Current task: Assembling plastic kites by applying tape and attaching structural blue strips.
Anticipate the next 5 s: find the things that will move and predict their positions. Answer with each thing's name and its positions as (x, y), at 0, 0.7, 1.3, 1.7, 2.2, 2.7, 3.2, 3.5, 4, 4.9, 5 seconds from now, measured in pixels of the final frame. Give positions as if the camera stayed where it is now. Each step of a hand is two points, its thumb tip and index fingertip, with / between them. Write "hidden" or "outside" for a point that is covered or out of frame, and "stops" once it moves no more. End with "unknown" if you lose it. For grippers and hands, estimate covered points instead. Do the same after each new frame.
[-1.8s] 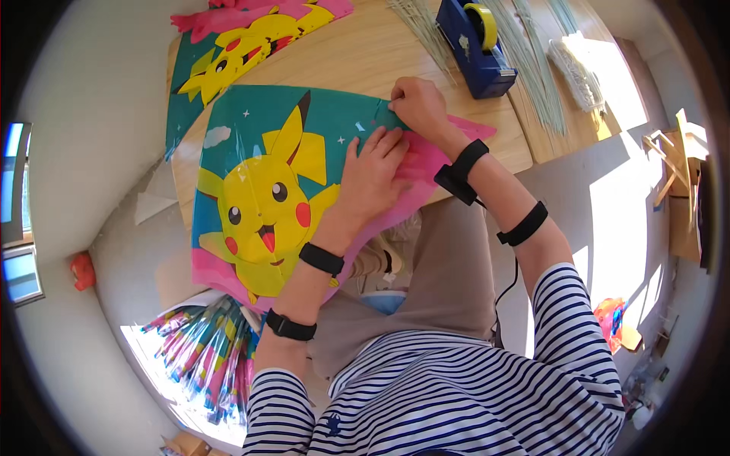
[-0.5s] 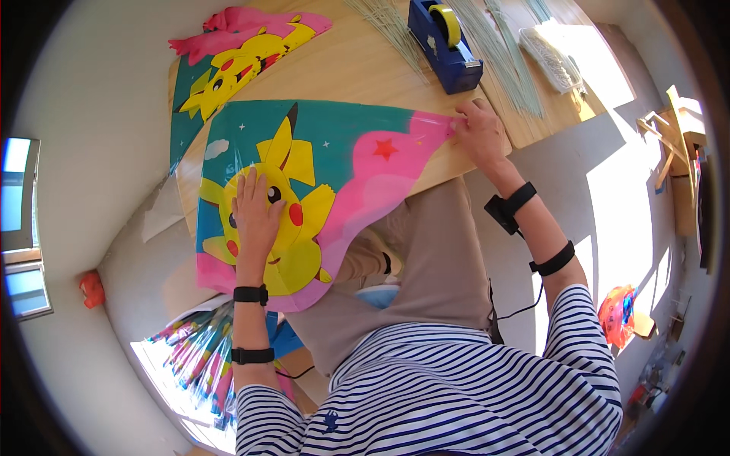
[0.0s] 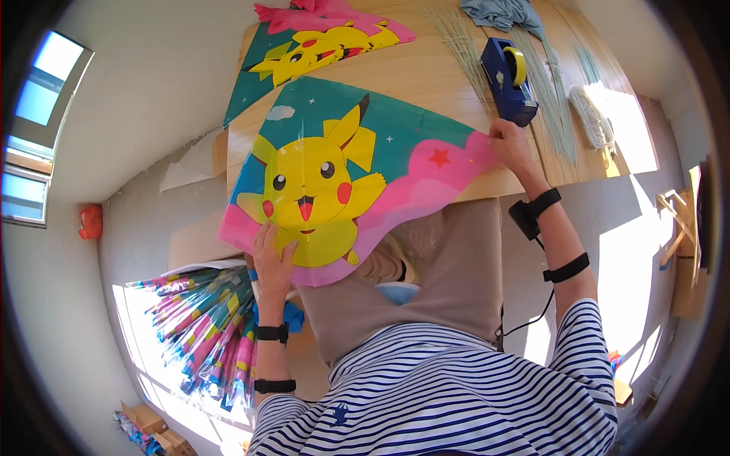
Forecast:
Pikachu plastic kite: (325, 177) (356, 168) (359, 154) (300, 130) (323, 136) (337, 125) stops
left hand: (291, 246)/(274, 227) (447, 218)/(412, 157) (236, 200)/(234, 193) (151, 164)/(152, 157) (201, 151)/(200, 149) (227, 282)/(222, 276) (260, 269)/(250, 257) (260, 269)/(254, 260) (255, 269)/(253, 269) stops
right hand: (491, 140)/(494, 138) (574, 90)/(565, 89) (605, 97)/(599, 95) (521, 79)/(521, 81) (490, 98)/(494, 99) (500, 95)/(509, 86) (496, 115)/(503, 111) (511, 132)/(517, 128) (490, 135)/(497, 133) (483, 143)/(490, 142) (486, 144)/(492, 143)

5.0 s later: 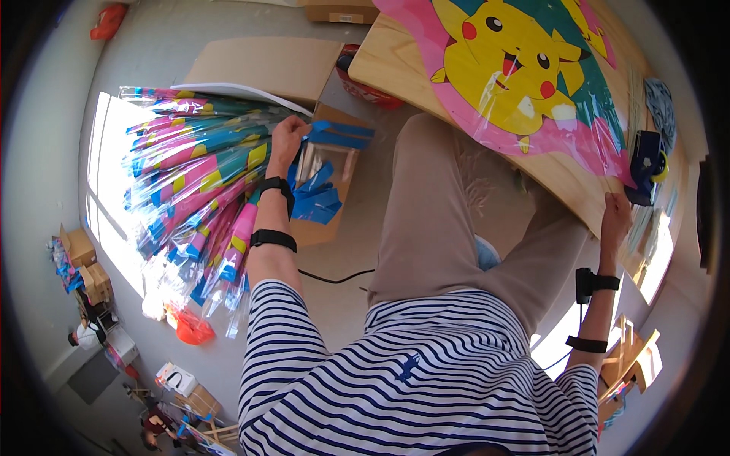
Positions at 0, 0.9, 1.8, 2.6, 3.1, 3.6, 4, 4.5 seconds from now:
blue plastic strip: hidden (331, 129) (558, 194) (585, 282) (550, 300) (595, 255) (603, 260) (605, 235)
blue plastic strip: hidden (330, 136) (475, 196) (614, 36) (600, 50) (576, 62) stops
left hand: (308, 128)/(305, 129) (302, 117)/(298, 121) (557, 231)/(552, 222) unknown
right hand: (610, 193)/(612, 196) (606, 190)/(608, 193) (573, 206)/(570, 210) (587, 285)/(586, 290) (551, 313)/(552, 317) (594, 261)/(599, 264) (601, 265)/(603, 268) (607, 245)/(608, 244)

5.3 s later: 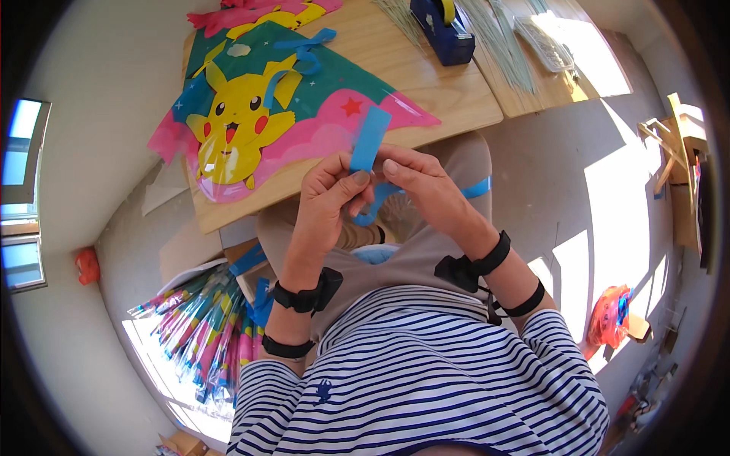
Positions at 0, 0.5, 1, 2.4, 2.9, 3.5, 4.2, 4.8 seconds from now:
blue plastic strip: (374, 199) (375, 202) (349, 207) (378, 201) (417, 144) (430, 147) stops
left hand: (364, 171)/(367, 173) (377, 214)/(386, 209) (331, 217)/(331, 195) (354, 200)/(358, 198) (366, 152)/(369, 137) (416, 163)/(424, 136) stops
right hand: (387, 166)/(361, 160) (362, 165)/(360, 173) (367, 155)/(373, 166) (395, 196)/(377, 181) (422, 150)/(422, 159) (431, 146)/(432, 157) (431, 148)/(432, 158) (463, 112)/(468, 109)

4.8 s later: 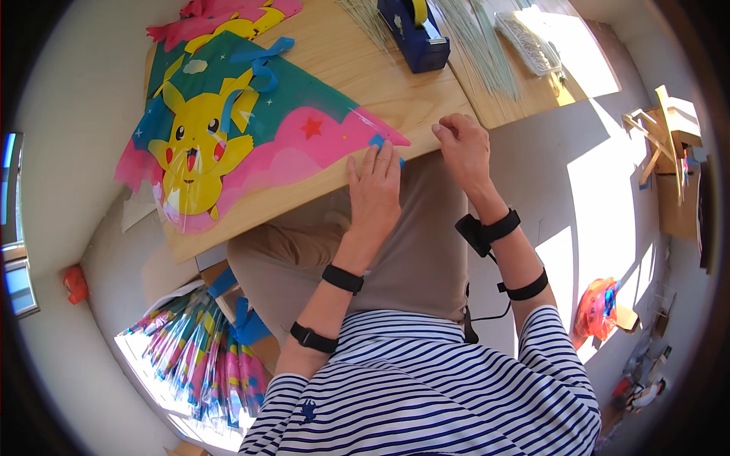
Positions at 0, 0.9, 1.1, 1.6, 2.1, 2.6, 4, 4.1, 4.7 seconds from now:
blue plastic strip: (400, 162) (402, 162) (401, 162) (399, 159) (380, 144) (379, 144) hidden hidden (380, 141)
left hand: (387, 182)/(394, 150) (386, 183)/(394, 151) (386, 182)/(393, 150) (386, 183)/(393, 151) (392, 178)/(395, 149) (395, 180)/(396, 150) (402, 179)/(401, 154) stops
right hand: (436, 125)/(442, 120) (443, 42)/(444, 49) (446, 51)/(441, 59) (442, 54)/(439, 56) (436, 68)/(440, 71) (376, 120)/(375, 120) (368, 133)/(369, 133) (368, 133)/(368, 133) (373, 112)/(372, 107)

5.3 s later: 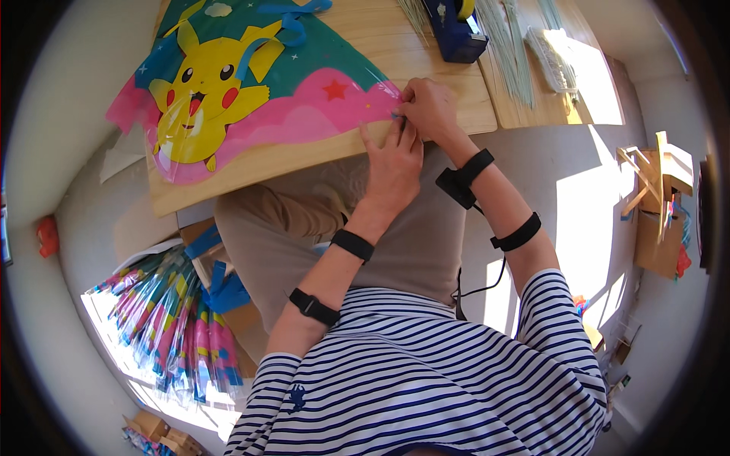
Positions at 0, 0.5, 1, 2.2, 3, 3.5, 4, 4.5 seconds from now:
Pikachu plastic kite: (228, 78) (231, 80) (263, 70) (320, 40) (321, 48) stops
blue plastic strip: (399, 119) (428, 127) (441, 114) (418, 83) (366, 133) stops
blue plastic strip: (285, 25) (285, 25) (285, 25) (422, 111) (288, 199) (259, 283) (131, 317) (222, 219)
left hand: (409, 159)/(416, 130) (399, 166)/(407, 126) (294, 66)/(278, 58) (406, 137)/(405, 130) (226, 255)/(229, 250) (219, 254)/(222, 238) (52, 308)/(53, 304) (221, 182)/(220, 182)
right hand: (396, 107)/(408, 99) (420, 90)/(426, 85) (445, 50)/(445, 44) (410, 26)/(417, 23) (261, 234)/(253, 221) (233, 250)/(241, 263) (237, 329)/(213, 301) (258, 188)/(256, 172)

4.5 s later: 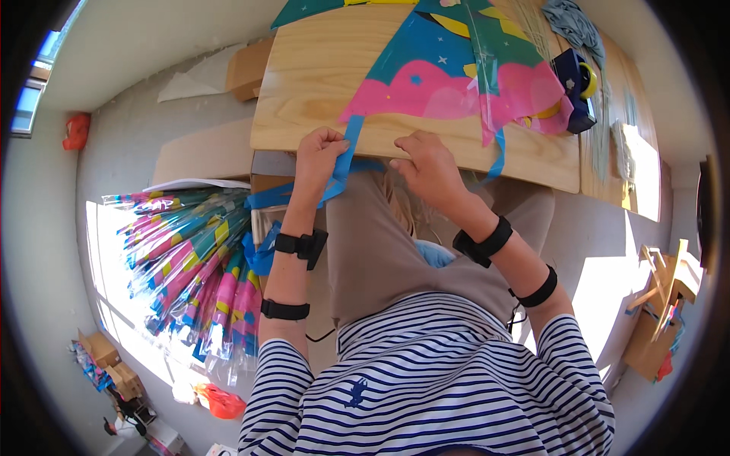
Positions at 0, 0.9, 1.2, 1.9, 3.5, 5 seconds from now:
blue plastic strip: (340, 177) (362, 124) (375, 135) (381, 146) (398, 171) (399, 169)
left hand: (348, 142)/(345, 141) (341, 139)/(334, 133) (353, 143)/(366, 123) (355, 142)/(362, 120) (343, 145)/(352, 124) (342, 146)/(349, 125)
right hand: (397, 162)/(400, 148) (380, 149)/(366, 124) (379, 150)/(371, 132) (373, 153)/(367, 124) (588, 110)/(586, 113) (575, 124)/(574, 128)

